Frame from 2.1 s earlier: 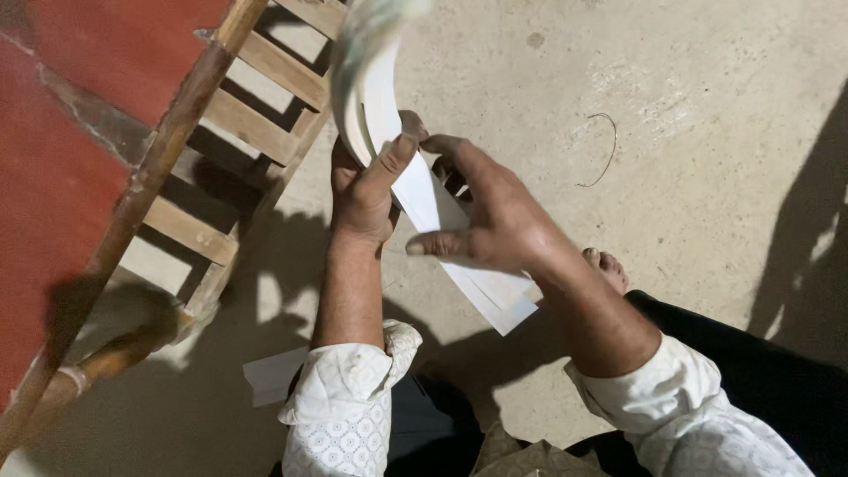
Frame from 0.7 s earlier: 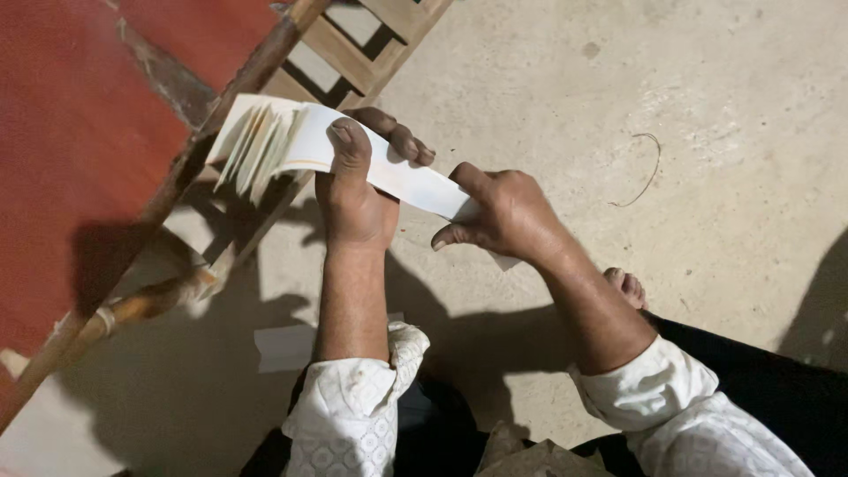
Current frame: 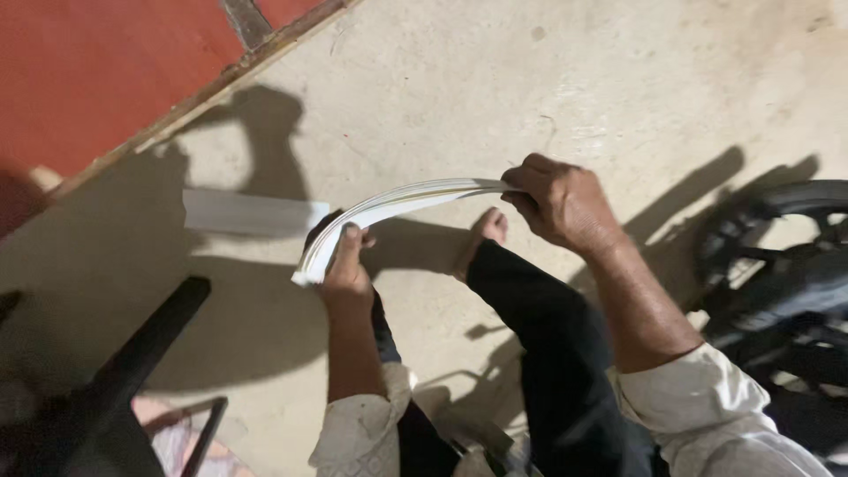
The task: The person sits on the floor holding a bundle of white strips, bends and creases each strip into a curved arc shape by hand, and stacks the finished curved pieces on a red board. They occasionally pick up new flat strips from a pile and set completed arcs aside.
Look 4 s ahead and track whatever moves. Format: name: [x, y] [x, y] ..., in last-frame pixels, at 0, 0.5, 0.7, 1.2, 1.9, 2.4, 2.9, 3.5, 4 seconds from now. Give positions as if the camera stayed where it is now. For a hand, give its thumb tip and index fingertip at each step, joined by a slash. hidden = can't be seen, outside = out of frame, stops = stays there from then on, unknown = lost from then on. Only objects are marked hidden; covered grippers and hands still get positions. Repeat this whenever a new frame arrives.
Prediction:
bundle of white strips: [395, 199] [531, 341] [518, 206] hidden hidden outside outside outside outside
wide folded white paper sheet: [254, 215] [254, 215] [254, 215] [254, 215] [254, 215] [254, 215] [254, 215] [128, 179] outside
left hand: [355, 230]/[351, 216] [424, 432]/[404, 413] [415, 321]/[390, 309] unknown
right hand: [508, 197]/[508, 182] [687, 336]/[678, 311] [730, 168]/[712, 167] unknown

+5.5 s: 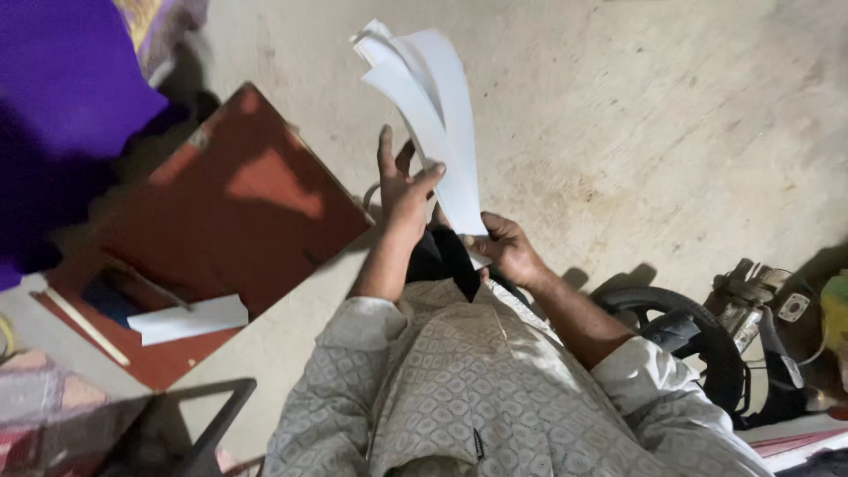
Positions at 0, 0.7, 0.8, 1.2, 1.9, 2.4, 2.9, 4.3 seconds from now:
bundle of white strips: [435, 126] [358, 270] [365, 280] [355, 286] [360, 226] [306, 105] outside [187, 225]
single white strip: hidden [372, 175] [372, 175] [372, 175] [448, 206] [368, 87] [255, 33] hidden
left hand: [444, 168]/[391, 128] [372, 269]/[379, 269] [375, 281]/[382, 283] [370, 279]/[383, 281] [369, 220]/[379, 224] [307, 102]/[330, 99] outside [168, 207]/[175, 200]
right hand: [461, 233]/[458, 222] [408, 251]/[399, 246] [406, 215]/[406, 214] [378, 183]/[377, 166] [437, 208]/[442, 194] [387, 131]/[386, 110] [222, 45]/[235, 31] [72, 66]/[66, 68]

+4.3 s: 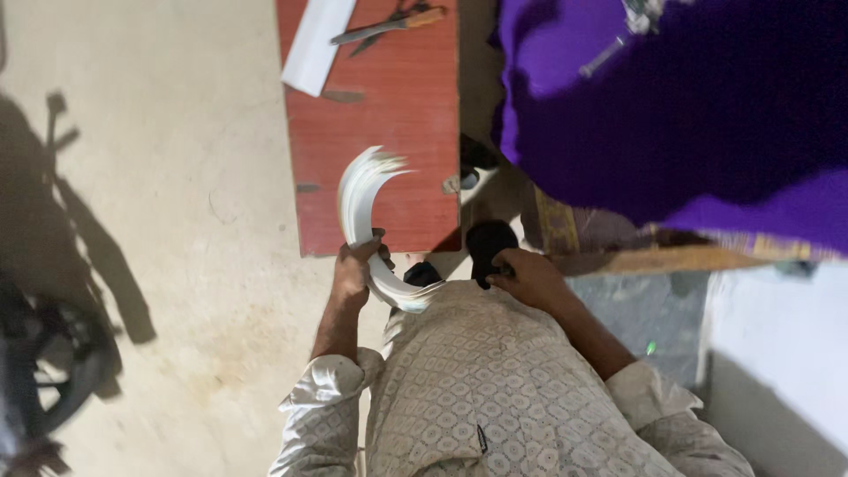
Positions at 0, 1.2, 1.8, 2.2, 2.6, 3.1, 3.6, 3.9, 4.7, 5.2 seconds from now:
bundle of white strips: [358, 228] [387, 198] [369, 198] [369, 198] [369, 198] [364, 192] [376, 174] [376, 169] [362, 166] [359, 171]
left hand: [376, 238]/[382, 234] [397, 202]/[380, 201] [469, 179]/[424, 214] [467, 183]/[424, 226] [441, 172]/[401, 223] [424, 185]/[388, 224] [421, 184]/[387, 220] [439, 191]/[393, 220] [414, 191]/[385, 206] [381, 182]/[362, 217]
right hand: [487, 281]/[496, 262] [438, 173]/[416, 154] [444, 168]/[424, 153] [459, 140]/[432, 125] [413, 152]/[372, 132] [376, 153]/[355, 147] [398, 140]/[367, 120] [419, 138]/[371, 124] [401, 136]/[358, 124] [378, 141]/[360, 129]

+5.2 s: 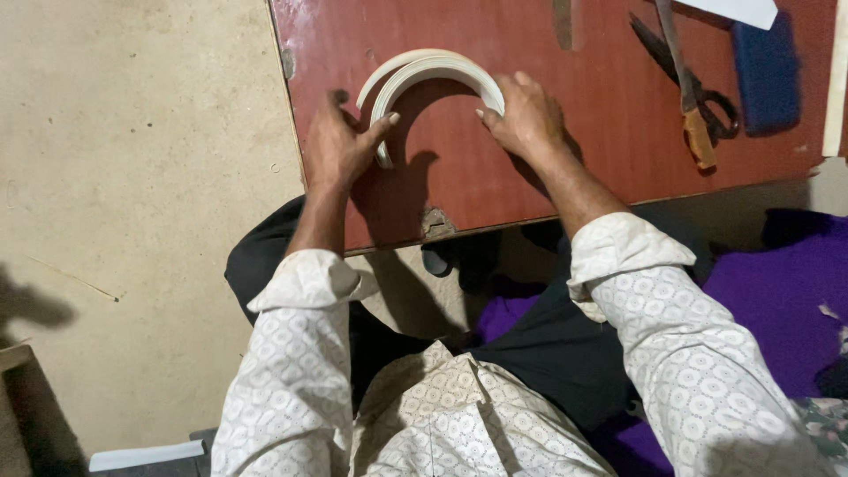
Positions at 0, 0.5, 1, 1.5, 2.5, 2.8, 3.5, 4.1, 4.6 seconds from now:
bundle of white strips: [424, 64] [450, 61] [451, 126] [442, 139] [480, 75] [475, 79] [494, 74] stops
single white strip: hidden hidden hidden hidden hidden hidden [473, 279] [455, 311] [470, 311]
left hand: [410, 104]/[342, 77] [393, 78]/[385, 59] [410, 137]/[406, 100] [404, 153]/[397, 117] [420, 128]/[396, 104] [420, 134]/[394, 114] [435, 213]/[425, 190] [422, 264]/[426, 255] [432, 272]/[434, 261]
right hand: [477, 108]/[493, 75] [523, 83]/[515, 59] [491, 121]/[485, 80] [476, 147]/[469, 103] [517, 114]/[527, 78] [514, 123]/[527, 97] [458, 221]/[452, 194] [455, 260]/[442, 241] [464, 260]/[456, 245]

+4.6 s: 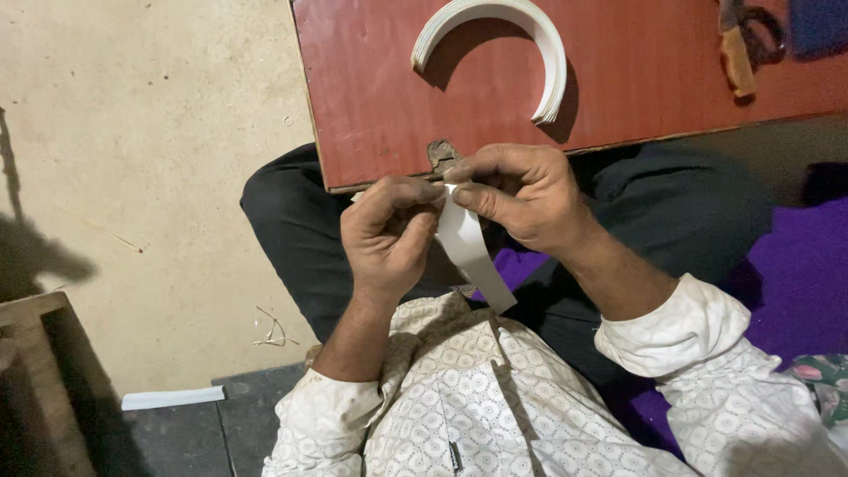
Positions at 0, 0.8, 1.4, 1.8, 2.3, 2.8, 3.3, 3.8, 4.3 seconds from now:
single white strip: [466, 249] [463, 249] [474, 242] [438, 282] [399, 285] [358, 265] [433, 242] [433, 249] [432, 279]
bamboo stick: outside outside outside outside outside outside outside [468, 183] [444, 267]
left hand: [429, 208]/[431, 196] [443, 210]/[440, 193] [458, 208]/[457, 186] [449, 203]/[442, 204] [357, 204]/[350, 207] [264, 220]/[268, 221] [384, 165]/[388, 155] [376, 175]/[380, 160] [416, 204]/[416, 198]
right hand: [462, 195]/[455, 180] [465, 200]/[460, 186] [473, 181]/[470, 174] [462, 197]/[456, 189] [455, 179]/[457, 171] outside outside [539, 248]/[550, 246] [493, 248]/[486, 213]

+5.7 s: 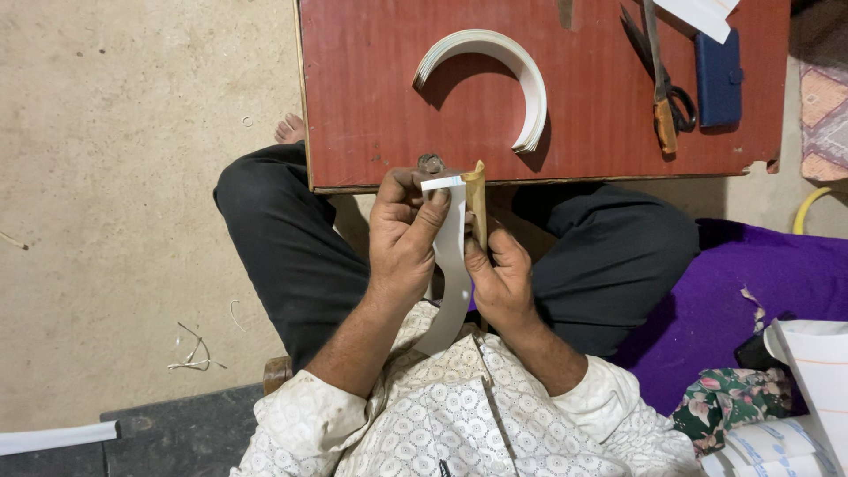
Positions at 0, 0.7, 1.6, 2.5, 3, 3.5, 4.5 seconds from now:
single white strip: [453, 265] [440, 271] [448, 243] [384, 179] [476, 185] [401, 204] [362, 189]
bamboo stick: [478, 232] [584, 111] [609, 125] stops
left hand: [440, 194]/[434, 185] [426, 193]/[407, 137] [451, 229]/[444, 219] [457, 210]/[430, 239] [455, 234]/[451, 228] [457, 228]/[448, 238] [208, 158]/[219, 170]
right hand: [465, 243]/[458, 231] [581, 58]/[606, 22] [461, 224]/[451, 207] [469, 201]/[468, 196] [486, 230]/[473, 209] [465, 230]/[468, 221] [483, 207]/[472, 190]

